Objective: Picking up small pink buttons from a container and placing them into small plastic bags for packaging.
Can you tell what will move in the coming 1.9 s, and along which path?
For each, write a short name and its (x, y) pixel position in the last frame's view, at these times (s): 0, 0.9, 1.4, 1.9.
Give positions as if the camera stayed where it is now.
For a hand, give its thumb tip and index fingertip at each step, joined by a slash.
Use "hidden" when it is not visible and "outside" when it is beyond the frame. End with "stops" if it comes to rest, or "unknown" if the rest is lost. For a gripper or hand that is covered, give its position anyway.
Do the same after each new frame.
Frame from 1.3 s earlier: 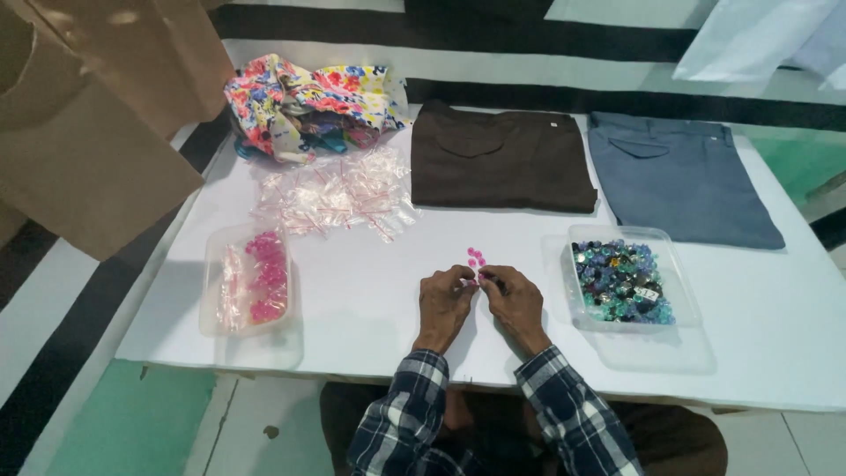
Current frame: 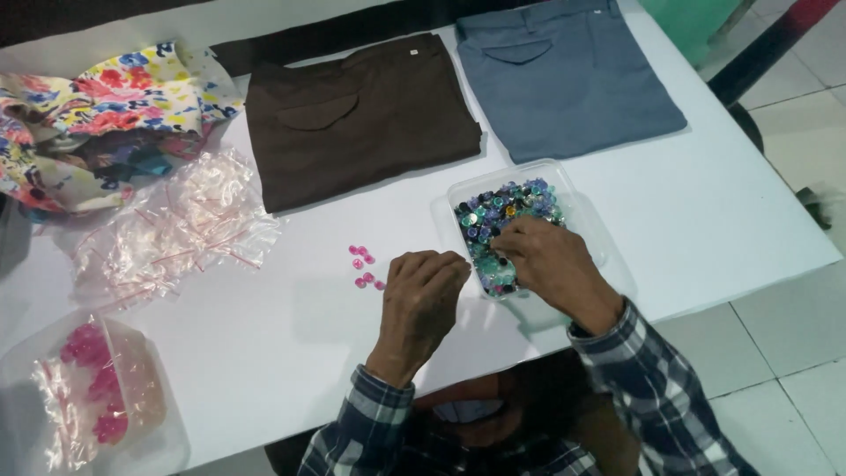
small pink button: hidden hidden (410, 312) (365, 286)
left hand: (463, 279)/(469, 269) (492, 249)/(503, 233) (413, 318)/(403, 304) (362, 292)/(341, 259)
right hand: (507, 248)/(494, 250) (514, 234)/(503, 218) (415, 323)/(413, 305) (364, 285)/(367, 271)

